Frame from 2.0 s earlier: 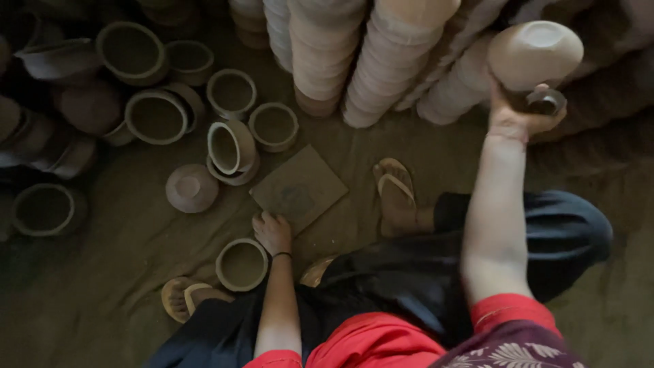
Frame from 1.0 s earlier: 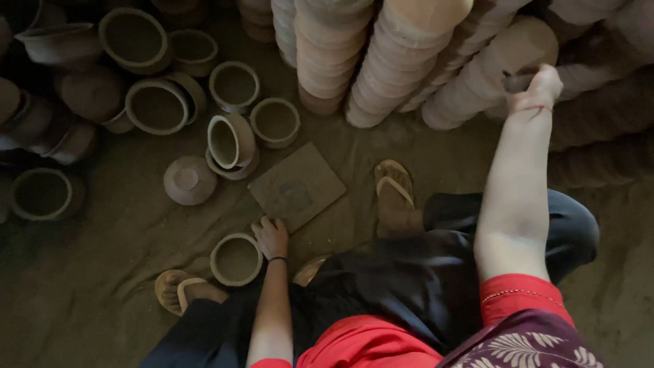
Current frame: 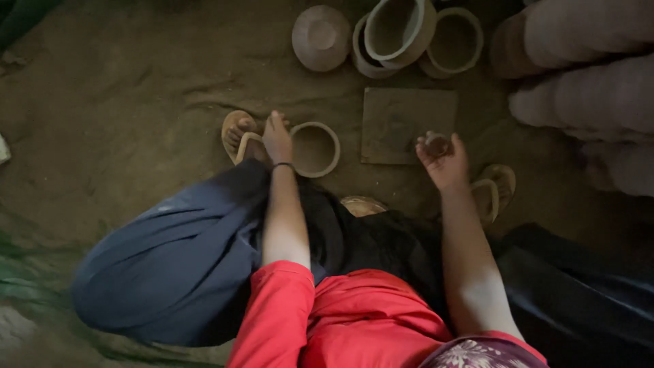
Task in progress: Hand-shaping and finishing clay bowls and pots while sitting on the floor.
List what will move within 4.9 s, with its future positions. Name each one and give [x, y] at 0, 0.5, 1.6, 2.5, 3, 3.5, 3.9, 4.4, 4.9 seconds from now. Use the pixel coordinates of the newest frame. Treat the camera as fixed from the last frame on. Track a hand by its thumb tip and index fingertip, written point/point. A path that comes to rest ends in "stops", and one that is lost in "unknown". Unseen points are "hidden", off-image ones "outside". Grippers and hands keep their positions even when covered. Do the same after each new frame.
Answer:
ring-shaped scraping tool: [437, 146] [436, 140] hidden hidden [469, 144] [469, 148] hidden hidden hidden
rimmed clay bowl with seam: [312, 149] [327, 150] [425, 155] [421, 145] [429, 141] [427, 139] [432, 134] [429, 150] [435, 134]
left hand: [278, 112]/[285, 115] [314, 117]/[311, 128] [390, 99]/[411, 122] [375, 102]/[400, 116] [366, 102]/[395, 116] [358, 108]/[386, 120] [378, 109]/[398, 105] [403, 107]/[411, 106] [373, 114]/[399, 113]
right hand: [455, 135]/[435, 134] [450, 127]/[433, 135] [462, 123]/[441, 124] [471, 130]/[447, 125] [485, 139]/[460, 126] [485, 145]/[463, 128] [486, 142]/[461, 125] [491, 119]/[474, 118] [494, 133]/[465, 120]

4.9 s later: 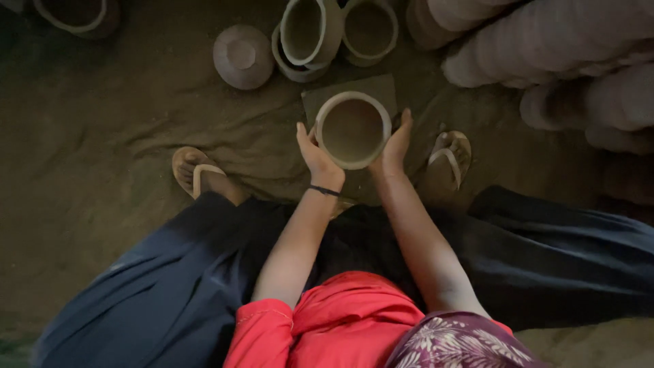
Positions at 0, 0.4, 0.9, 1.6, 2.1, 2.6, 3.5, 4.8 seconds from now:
rimmed clay bowl with seam: [353, 130] [353, 134] [350, 142] [351, 146] [350, 146] [349, 149] [338, 156] [334, 150]
left hand: [295, 128]/[321, 120] [302, 124]/[324, 120] [333, 148]/[318, 132] [378, 164]/[370, 145] [370, 171]/[369, 165] [364, 174]/[365, 167] [357, 174]/[362, 158] [350, 184]/[353, 150]
right hand: [409, 113]/[383, 108] [398, 117]/[383, 112] [383, 120]/[381, 118] [383, 124]/[371, 122] [324, 173]/[321, 164] [370, 139]/[371, 124] [315, 131]/[311, 128] [371, 119]/[358, 117]

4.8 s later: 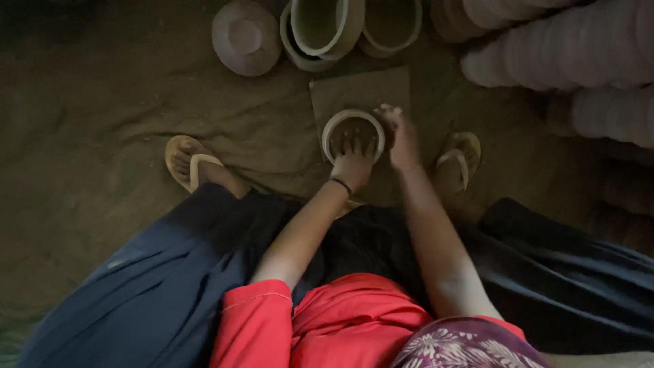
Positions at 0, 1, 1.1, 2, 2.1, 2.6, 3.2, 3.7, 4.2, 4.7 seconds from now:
ring-shaped scraping tool: hidden hidden hidden [332, 112] [345, 99] [391, 143] [435, 149] [470, 131] [542, 142] [489, 259]
rimmed clay bowl with seam: [353, 139] [355, 138] [357, 137] [347, 133] [349, 131] [356, 129] [367, 124] [401, 123] [472, 186] [486, 203]
left hand: [368, 176]/[373, 140] [368, 168]/[376, 147] [368, 169]/[378, 144] [323, 128]/[310, 114] [325, 124]/[313, 116] [334, 131]/[327, 132] [378, 144]/[363, 123] [367, 91]/[380, 100] [435, 165]/[412, 189] [453, 212]/[427, 235]
right hand: [398, 109]/[384, 105] [333, 150]/[321, 137] [350, 126]/[342, 107] [323, 128]/[316, 99] [337, 120]/[334, 91] [376, 143]/[391, 126] [454, 139]/[436, 134] [503, 134]/[457, 120] [565, 152]/[532, 110] [438, 243]/[523, 224]

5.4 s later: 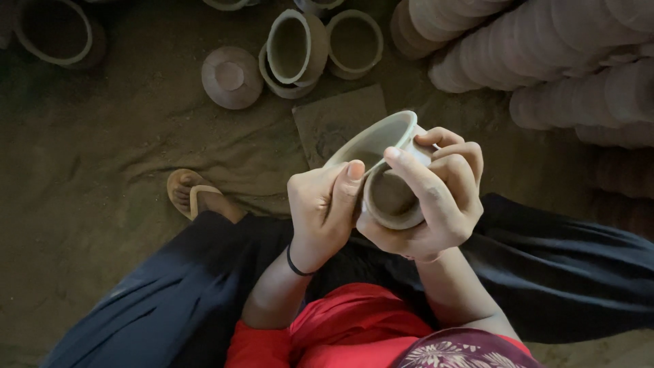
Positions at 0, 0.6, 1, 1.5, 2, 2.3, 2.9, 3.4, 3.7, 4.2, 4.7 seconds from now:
ring-shaped scraping tool: [395, 196] [397, 194] [442, 218] [417, 219] [409, 208] [441, 207] [399, 201] [399, 201] [396, 203] [404, 217] [397, 211]
rimmed clay bowl with seam: [376, 153] [375, 155] [376, 159] [362, 157] [366, 155] [365, 147] [379, 154] [378, 153] [375, 152] [378, 158] [380, 160]
left hand: [357, 164]/[359, 191] [358, 165]/[358, 192] [344, 153]/[346, 181] [344, 164]/[335, 197] [372, 177]/[362, 200] [324, 147]/[327, 181] [327, 146]/[339, 184] [323, 143]/[341, 181] [318, 139]/[337, 175] [309, 123]/[340, 145] [324, 130]/[357, 163]
right hand: [363, 195]/[390, 151] [368, 191]/[390, 150] [404, 204]/[425, 177] [372, 240]/[405, 176] [370, 223]/[402, 168] [383, 217]/[426, 165] [349, 210]/[402, 156] [349, 204]/[401, 155] [354, 194]/[397, 158] [369, 215]/[410, 182] [361, 199]/[397, 168]

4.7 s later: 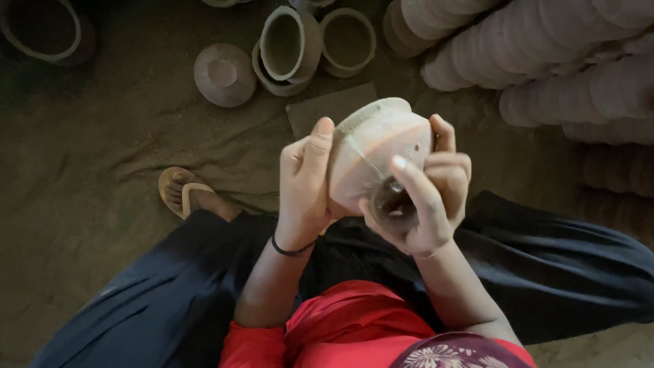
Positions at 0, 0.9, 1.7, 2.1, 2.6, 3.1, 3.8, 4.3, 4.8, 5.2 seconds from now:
ring-shaped scraping tool: [395, 206] [411, 214] [409, 204] [399, 183] [419, 159] [441, 127] hidden hidden hidden hidden
rimmed clay bowl with seam: [378, 155] [378, 157] [382, 156] [381, 154] [387, 142] [374, 136] [375, 166] [320, 135] [356, 157] [339, 131]
left hand: [321, 125]/[354, 159] [321, 121]/[355, 145] [324, 127]/[353, 155] [336, 133]/[352, 166] [349, 144]/[354, 175] [357, 166]/[386, 147] [380, 238]/[398, 213] [321, 195]/[335, 122] [355, 216]/[372, 193] [339, 199]/[355, 169]
right hand: [359, 195]/[395, 163] [376, 197]/[405, 173] [371, 194]/[398, 164] [360, 176]/[392, 140] [385, 145]/[415, 114] [421, 100]/[420, 82] [392, 127]/[368, 76] [340, 218]/[334, 194] [380, 150]/[373, 89] [358, 178]/[358, 134]

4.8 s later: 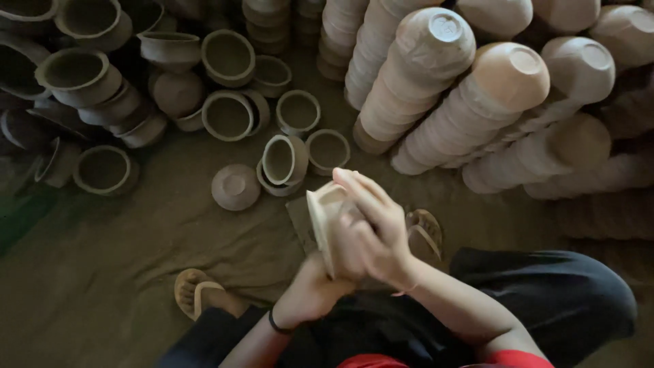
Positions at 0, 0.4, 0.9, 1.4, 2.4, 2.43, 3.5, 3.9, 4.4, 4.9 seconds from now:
ring-shaped scraping tool: hidden hidden hidden hidden hidden hidden [373, 250] [352, 254] [360, 253] hidden
rimmed clay bowl with seam: [335, 230] [319, 211] [340, 225] [322, 210] [306, 213] [309, 210] [350, 230] [353, 224] [350, 224] [365, 230]
left hand: [347, 282]/[359, 259] [330, 267]/[341, 240] [346, 276]/[362, 251] [320, 237]/[331, 215] [301, 242]/[308, 208] [303, 245]/[310, 212] [313, 231]/[355, 233] [323, 233]/[356, 255] [326, 235]/[353, 250] [347, 246]/[345, 264]
right hand: [347, 221]/[333, 180] [334, 245]/[325, 211] [356, 203]/[344, 174] [317, 269]/[309, 242] [315, 271]/[308, 248] [319, 266]/[314, 242] [368, 221]/[371, 200] [331, 266]/[335, 226] [338, 264]/[344, 224] [393, 187]/[378, 178]

